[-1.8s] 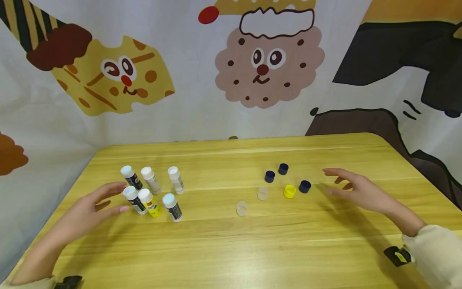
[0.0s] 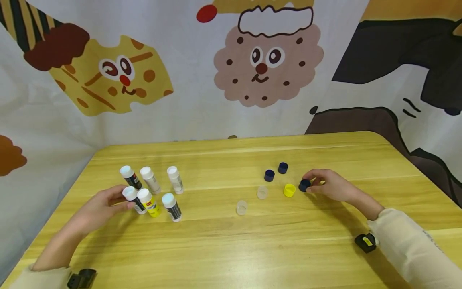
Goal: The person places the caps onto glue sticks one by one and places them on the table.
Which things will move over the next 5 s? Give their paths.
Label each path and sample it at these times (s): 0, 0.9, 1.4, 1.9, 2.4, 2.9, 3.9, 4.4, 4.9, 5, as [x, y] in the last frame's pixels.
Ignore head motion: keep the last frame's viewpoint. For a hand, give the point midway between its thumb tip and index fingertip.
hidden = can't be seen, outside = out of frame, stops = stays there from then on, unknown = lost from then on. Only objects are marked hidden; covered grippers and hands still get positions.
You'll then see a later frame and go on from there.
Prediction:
dark blue glue stick: [134, 201] [124, 195] [130, 184] [148, 169] [175, 164] [203, 169] [230, 179] [233, 178] stops
dark blue cap: [305, 185] [310, 182] [311, 177] [300, 173] [292, 173] [282, 173] [263, 170] [260, 172] stops
left hand: [137, 197] [129, 192] [135, 180] [156, 165] [183, 161] [211, 167] [239, 178] [242, 178] stops
right hand: [307, 186] [312, 183] [310, 178] [300, 173] [291, 174] [280, 176] [260, 173] [257, 174] [253, 177] [253, 176]

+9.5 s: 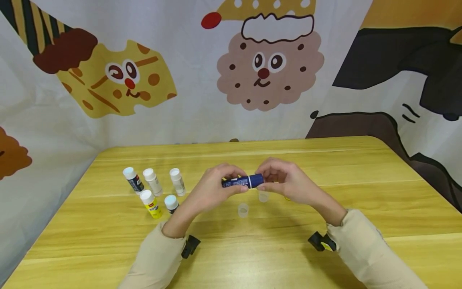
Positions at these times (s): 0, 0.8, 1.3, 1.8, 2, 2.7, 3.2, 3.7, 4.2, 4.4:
dark blue glue stick: [236, 182] [235, 179] [239, 176] [251, 170] [254, 168] [263, 160] [269, 159] [269, 155] stops
dark blue cap: [256, 180] [256, 177] [260, 172] [272, 166] [275, 163] [280, 153] [282, 150] [278, 146] [274, 143] [272, 142]
left hand: [248, 183] [248, 179] [248, 175] [237, 169] [233, 167] [202, 161] [176, 161] [148, 163] [135, 174] [133, 179]
right hand: [259, 184] [259, 180] [263, 175] [275, 168] [278, 166] [281, 156] [282, 152] [278, 146] [272, 143] [271, 142]

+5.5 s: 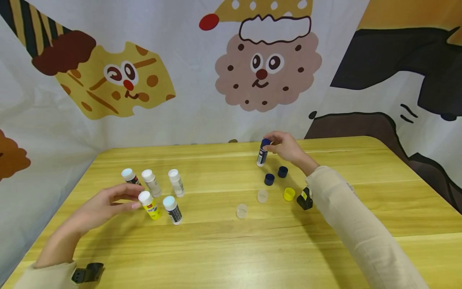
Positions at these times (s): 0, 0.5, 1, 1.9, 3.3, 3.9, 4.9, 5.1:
left hand: [143, 197] [145, 199] [146, 200] [148, 201] [152, 204] [152, 204] [148, 200] [148, 198]
right hand: [265, 143] [264, 143] [267, 142] [275, 152] [290, 190] [290, 194] stops

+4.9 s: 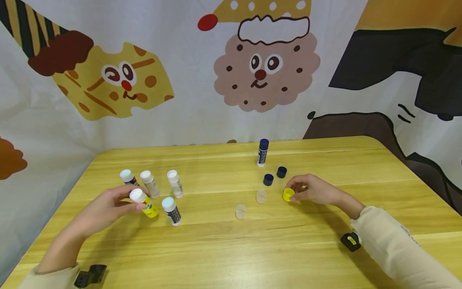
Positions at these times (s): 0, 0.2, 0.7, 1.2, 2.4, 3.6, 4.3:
yellow glue stick: [144, 204] [143, 203] [141, 201] [143, 195] [163, 184] [191, 180] [204, 184]
yellow cap: [289, 194] [289, 194] [290, 193] [289, 192] [286, 187] [282, 184] [274, 182]
left hand: [146, 201] [146, 199] [145, 195] [147, 189] [169, 180] [204, 180] [216, 187]
right hand: [290, 195] [290, 195] [291, 195] [290, 193] [286, 189] [280, 186] [273, 185]

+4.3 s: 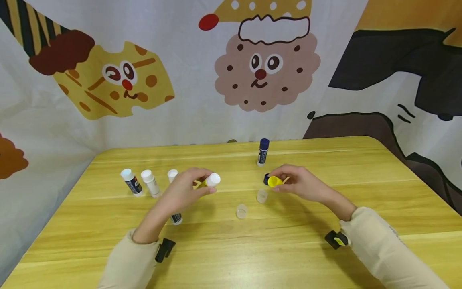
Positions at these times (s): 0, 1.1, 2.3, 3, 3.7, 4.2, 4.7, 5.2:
yellow glue stick: [204, 183] [225, 193] [231, 199] stops
yellow cap: [274, 181] [258, 189] [252, 198] [252, 198] [249, 198] stops
left hand: [217, 186] [235, 197] [239, 203] stops
right hand: [273, 184] [255, 192] [248, 203] stops

